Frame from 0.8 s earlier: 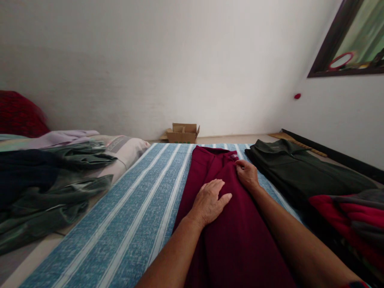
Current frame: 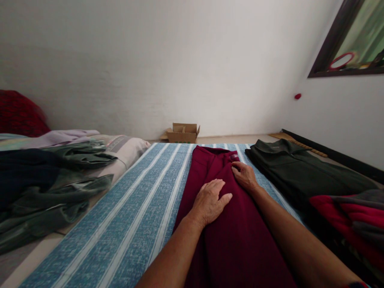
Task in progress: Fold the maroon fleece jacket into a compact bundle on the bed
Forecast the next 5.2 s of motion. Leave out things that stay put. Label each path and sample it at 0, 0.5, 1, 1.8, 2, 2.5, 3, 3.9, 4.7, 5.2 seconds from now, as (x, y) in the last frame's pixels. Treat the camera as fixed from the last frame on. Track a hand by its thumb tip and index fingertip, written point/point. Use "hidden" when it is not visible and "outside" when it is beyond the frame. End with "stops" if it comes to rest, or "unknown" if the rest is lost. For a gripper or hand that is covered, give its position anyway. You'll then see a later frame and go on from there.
maroon fleece jacket: (229, 212) (229, 212) (229, 213) (232, 228) (233, 249) (243, 283) outside outside outside outside
right hand: (232, 168)/(228, 166) (233, 168)/(230, 166) (234, 168)/(230, 166) (241, 179)/(238, 180) (249, 207)/(243, 205) unknown

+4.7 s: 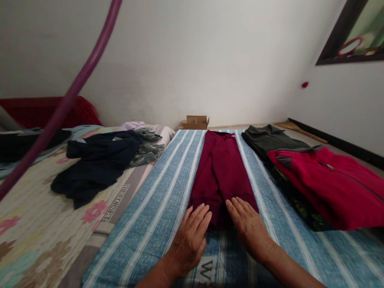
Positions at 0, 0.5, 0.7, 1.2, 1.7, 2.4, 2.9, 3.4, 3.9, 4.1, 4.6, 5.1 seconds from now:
maroon fleece jacket: (222, 170) (221, 172) (221, 172) (225, 163) (225, 176) (220, 170) (221, 174) (221, 172) (221, 171) (220, 171) (221, 172) (221, 168)
left hand: (198, 234)/(213, 214) (196, 221)/(210, 205) (195, 222)/(210, 206) (197, 196)/(215, 182) (204, 210)/(207, 213) (207, 144)/(204, 143) (208, 145)/(204, 146) (208, 143)/(206, 148) (206, 143)/(205, 147) (206, 143)/(206, 146) (207, 145)/(205, 143) (208, 142)/(207, 141)
right hand: (242, 218)/(227, 203) (241, 220)/(226, 205) (239, 222)/(226, 207) (268, 196)/(244, 183) (267, 211)/(265, 221) (229, 147)/(225, 146) (229, 144)/(230, 143) (232, 144)/(230, 146) (233, 144)/(231, 146) (234, 143)/(231, 146) (230, 145)/(230, 147) (230, 144)/(231, 143)

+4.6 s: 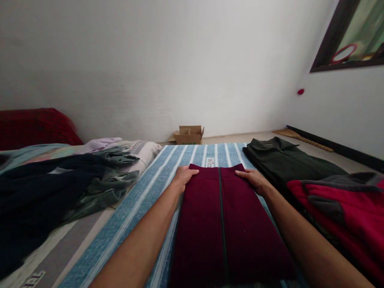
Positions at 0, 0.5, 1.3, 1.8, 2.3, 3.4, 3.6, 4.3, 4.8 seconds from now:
maroon fleece jacket: (223, 220) (225, 215) (214, 176) (216, 230) outside outside outside outside outside
left hand: (201, 173)/(199, 170) (202, 171)/(201, 167) (200, 144)/(198, 141) (125, 256)/(141, 211) unknown
right hand: (235, 173)/(235, 175) (235, 171)/(236, 169) (229, 147)/(230, 143) (290, 259)/(273, 222) unknown

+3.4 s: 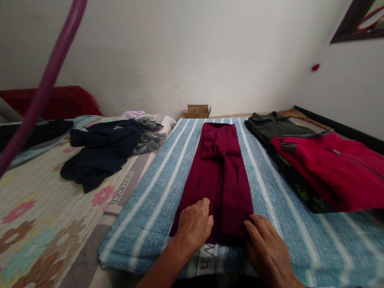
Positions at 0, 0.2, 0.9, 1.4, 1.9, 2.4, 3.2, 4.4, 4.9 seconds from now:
left hand: (209, 216)/(209, 211) (206, 215)/(209, 212) (214, 216)/(215, 215) (211, 215)/(215, 216) (217, 212)/(222, 212) (239, 207)/(230, 190) (246, 199)/(241, 203) (249, 209)/(245, 199) (243, 197)/(243, 197)
right hand: (253, 235)/(245, 223) (254, 234)/(244, 224) (257, 241)/(247, 233) (256, 241)/(247, 234) (255, 239)/(244, 223) (264, 240)/(254, 230) (258, 235)/(255, 226) (259, 235)/(248, 209) (256, 237)/(251, 203)

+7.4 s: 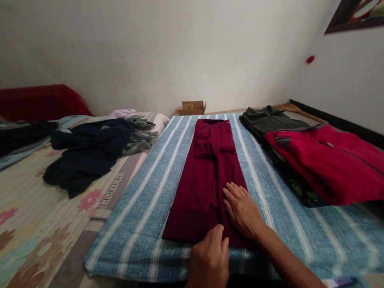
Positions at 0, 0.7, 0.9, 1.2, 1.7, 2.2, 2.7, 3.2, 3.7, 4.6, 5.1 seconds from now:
left hand: (226, 239)/(229, 229) (227, 242)/(236, 237) (224, 242)/(233, 236) (222, 231)/(224, 235) (213, 163)/(215, 162) (217, 147)/(211, 144) (205, 141)/(204, 138) (201, 156)/(200, 153) (205, 160)/(202, 158) (200, 194)/(200, 202) (195, 178)/(205, 176)
right hand: (227, 201)/(222, 190) (229, 212)/(219, 202) (232, 218)/(220, 207) (232, 229)/(220, 216) (217, 214)/(216, 202) (219, 203)/(215, 199) (216, 191)/(211, 180) (217, 190)/(215, 175) (217, 191)/(216, 176) (226, 187)/(222, 185) (227, 187)/(224, 187)

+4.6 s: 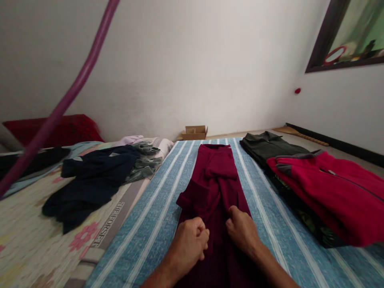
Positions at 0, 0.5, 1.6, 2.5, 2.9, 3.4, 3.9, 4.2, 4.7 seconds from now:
maroon fleece jacket: (215, 206) (216, 207) (215, 207) (221, 218) (219, 219) (220, 219) (220, 220) (219, 209) (215, 202)
left hand: (205, 230)/(206, 239) (200, 209)/(210, 206) (215, 256)/(216, 257) (228, 207)/(232, 198) (228, 210)/(227, 202) (231, 203)/(231, 208) (225, 214)/(225, 208) (228, 227)/(226, 211) (222, 236)/(224, 219)
right hand: (233, 220)/(229, 217) (234, 220)/(231, 220) (235, 218)/(234, 214) (233, 221)/(230, 219) (233, 220)/(231, 219) (233, 219)/(233, 217) (232, 221)/(231, 218) (229, 223)/(226, 222) (227, 226)/(221, 229)

